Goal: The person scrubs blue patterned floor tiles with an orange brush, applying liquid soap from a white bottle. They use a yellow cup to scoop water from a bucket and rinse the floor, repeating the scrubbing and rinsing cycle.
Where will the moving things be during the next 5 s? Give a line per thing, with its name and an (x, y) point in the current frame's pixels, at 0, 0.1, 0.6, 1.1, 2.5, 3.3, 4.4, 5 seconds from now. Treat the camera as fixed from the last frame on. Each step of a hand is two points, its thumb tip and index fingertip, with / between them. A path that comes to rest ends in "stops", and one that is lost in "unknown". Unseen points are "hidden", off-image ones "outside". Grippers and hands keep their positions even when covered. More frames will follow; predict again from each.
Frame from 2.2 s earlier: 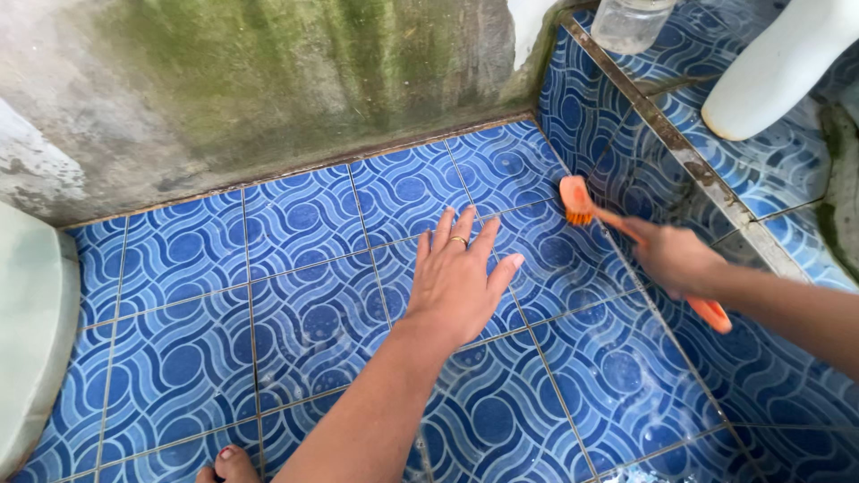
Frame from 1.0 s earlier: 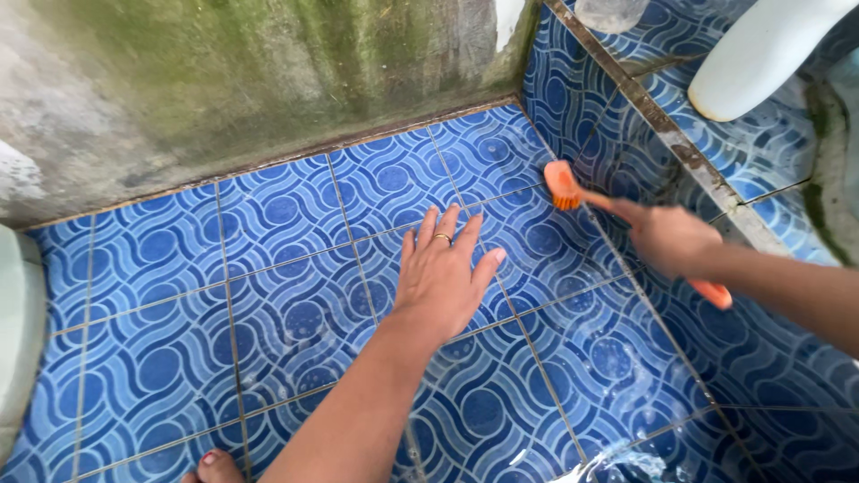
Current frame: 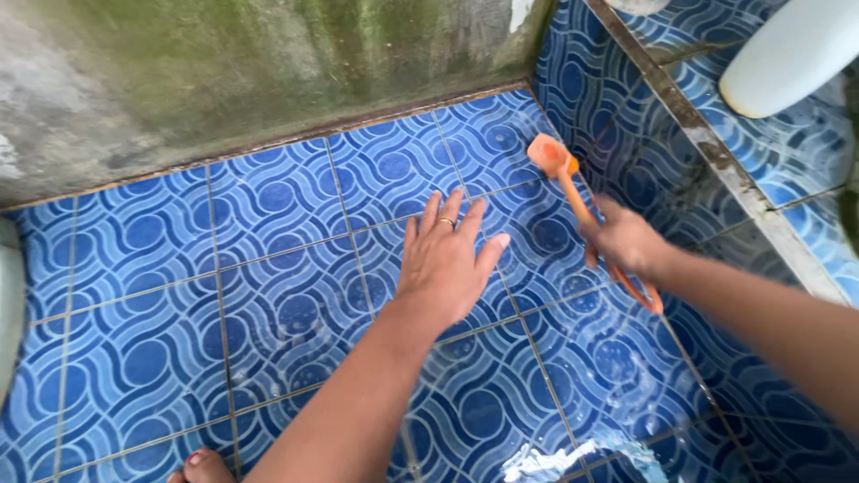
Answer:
orange scrub brush: (591, 223) (607, 252) (682, 363) (710, 372) (690, 317) (622, 208) (682, 269) (701, 256)
left hand: (504, 240)/(479, 200) (512, 237)/(485, 196) (523, 254)/(495, 216) (516, 241)/(489, 206) (512, 246)/(484, 209) (505, 249)/(477, 214) (518, 246)/(489, 211) (529, 246)/(498, 207)
right hand: (584, 228)/(593, 202) (596, 255)/(597, 258) (668, 370)/(681, 375) (693, 369)/(713, 378) (678, 324)/(697, 334) (608, 223)/(629, 238) (666, 273)/(689, 285) (685, 271)/(712, 282)

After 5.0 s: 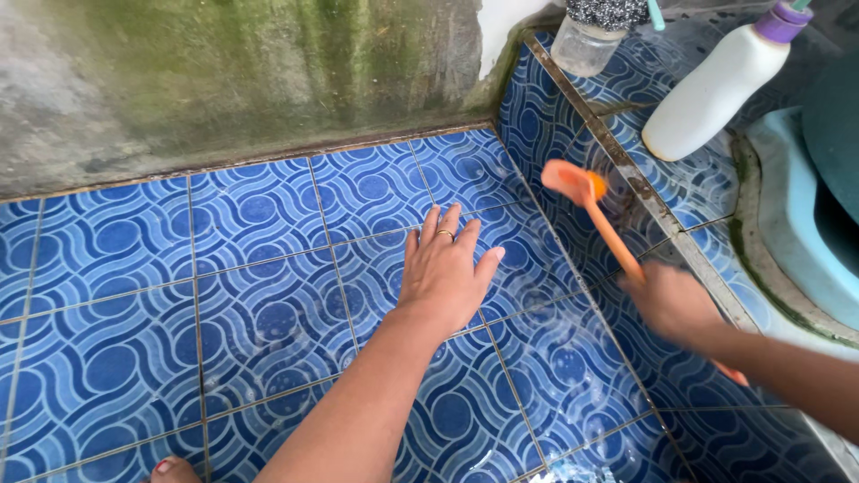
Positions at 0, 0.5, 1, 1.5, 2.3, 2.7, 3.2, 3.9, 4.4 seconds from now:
orange scrub brush: (634, 271) (621, 367) (576, 278) (566, 238) (654, 310) (623, 329) (650, 349) (520, 378) (529, 334)
left hand: (499, 251)/(472, 220) (494, 261)/(467, 231) (469, 258)/(445, 235) (472, 260)/(448, 237) (490, 258)/(463, 228) (487, 283)/(465, 247) (481, 285)/(461, 249) (437, 262)/(424, 223) (315, 230)/(311, 185)
right hand: (622, 283)/(643, 293) (604, 361)/(618, 379) (563, 282)/(578, 299) (553, 242)/(566, 260) (644, 318)/(657, 306) (617, 320)/(607, 298) (642, 356)/(625, 322) (526, 390)/(498, 346) (531, 344)/(521, 319)

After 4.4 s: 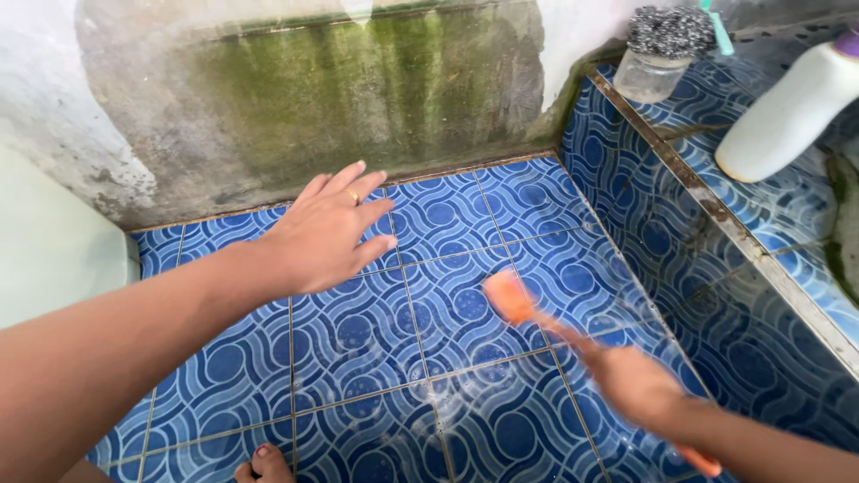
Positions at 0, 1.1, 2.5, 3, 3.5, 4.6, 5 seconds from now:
orange scrub brush: (591, 354) (629, 260) (547, 266) (571, 262) (546, 303) (463, 346) (478, 270)
left hand: (391, 244)/(388, 208) (355, 294)/(355, 246) (320, 305)/(316, 272) (332, 299)/(327, 268) (337, 296)/(333, 265) (279, 309)/(269, 268) (238, 354)/(225, 312)
right hand: (592, 364)/(582, 339) (615, 262)/(604, 247) (538, 271)/(531, 258) (560, 270)/(543, 243) (574, 316)/(529, 284) (468, 349)/(467, 341) (472, 279)/(453, 267)

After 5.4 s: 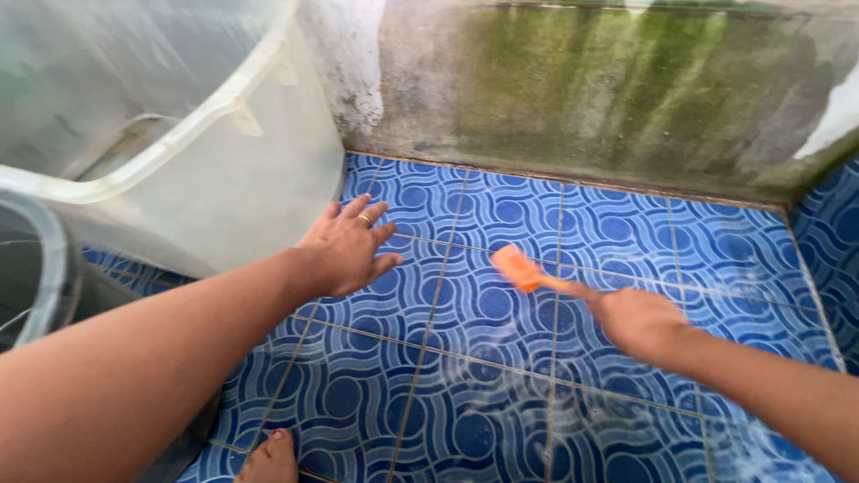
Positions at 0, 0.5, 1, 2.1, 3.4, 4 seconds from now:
orange scrub brush: (596, 299) (572, 287) (525, 319) (345, 405) (401, 449) (401, 399)
left hand: (398, 258)/(390, 223) (369, 271)/(356, 237) (336, 284)/(327, 245) (141, 316)/(141, 256) (177, 283)/(154, 239) (179, 279)/(157, 237)
right hand: (602, 320)/(562, 284) (579, 301)/(541, 278) (528, 332)/(509, 317) (368, 402)/(324, 395) (435, 448)/(374, 451) (422, 404)/(373, 394)

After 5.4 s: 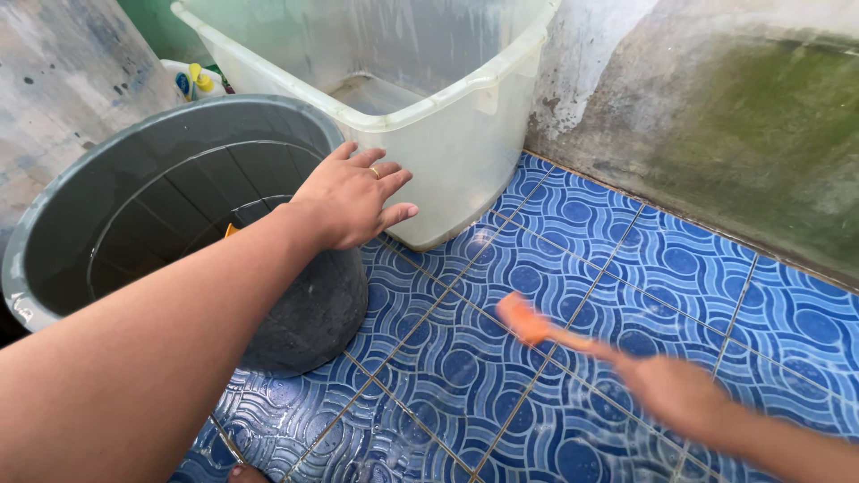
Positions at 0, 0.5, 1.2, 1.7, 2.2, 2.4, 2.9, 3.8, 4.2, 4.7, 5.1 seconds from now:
orange scrub brush: (617, 361) (561, 426) (599, 389) (560, 412) (642, 351) (559, 408) (583, 326) (554, 305) (652, 275) (681, 244) (708, 248)
left hand: (414, 210)/(404, 173) (415, 210)/(404, 174) (416, 205)/(406, 171) (420, 205)/(407, 173) (418, 205)/(406, 172) (419, 201)/(409, 170) (422, 203)/(425, 174) (424, 221)/(428, 180) (505, 259)/(502, 219) (519, 279)/(510, 248) (528, 278)/(518, 248)
right hand: (615, 364)/(617, 373) (590, 443)/(545, 418) (620, 406)/(588, 383) (567, 430)/(544, 408) (633, 357)/(621, 339) (570, 425)/(540, 395) (585, 333)/(560, 303) (557, 313)/(543, 300) (649, 275)/(635, 252) (676, 248)/(649, 218) (692, 241)/(689, 225)

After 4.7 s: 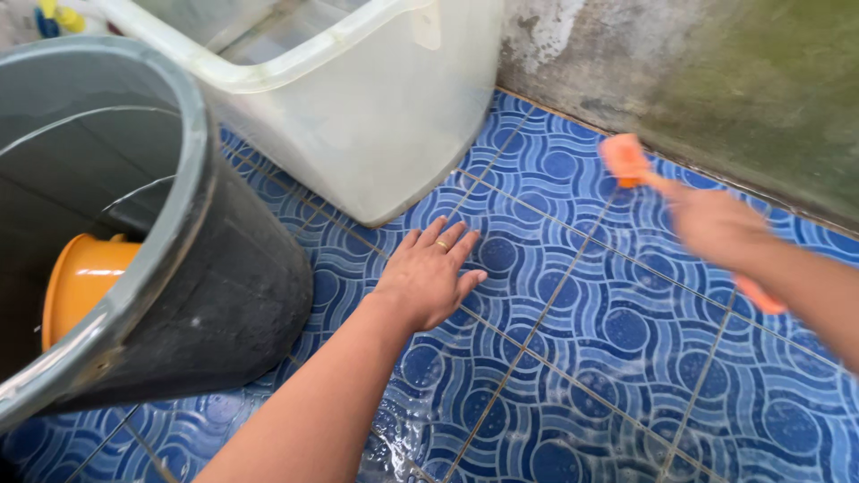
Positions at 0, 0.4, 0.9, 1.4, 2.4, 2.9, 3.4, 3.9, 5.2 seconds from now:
orange scrub brush: (685, 207) (719, 211) (727, 240) (562, 274) (491, 278) (442, 298) (437, 313) (534, 245) (450, 282)
left hand: (482, 274)/(471, 230) (493, 272)/(481, 230) (511, 277)/(495, 230) (483, 269)/(464, 222) (405, 277)/(373, 249) (390, 291)/(362, 265) (384, 299)/(361, 267) (390, 294)/(361, 268) (318, 173)/(304, 69)
right hand: (679, 213)/(646, 173) (700, 204)/(696, 180) (716, 239)/(700, 212) (562, 287)/(537, 257) (516, 295)/(463, 263) (471, 313)/(422, 282) (457, 333)/(416, 302) (541, 262)/(507, 227) (451, 273)/(440, 287)

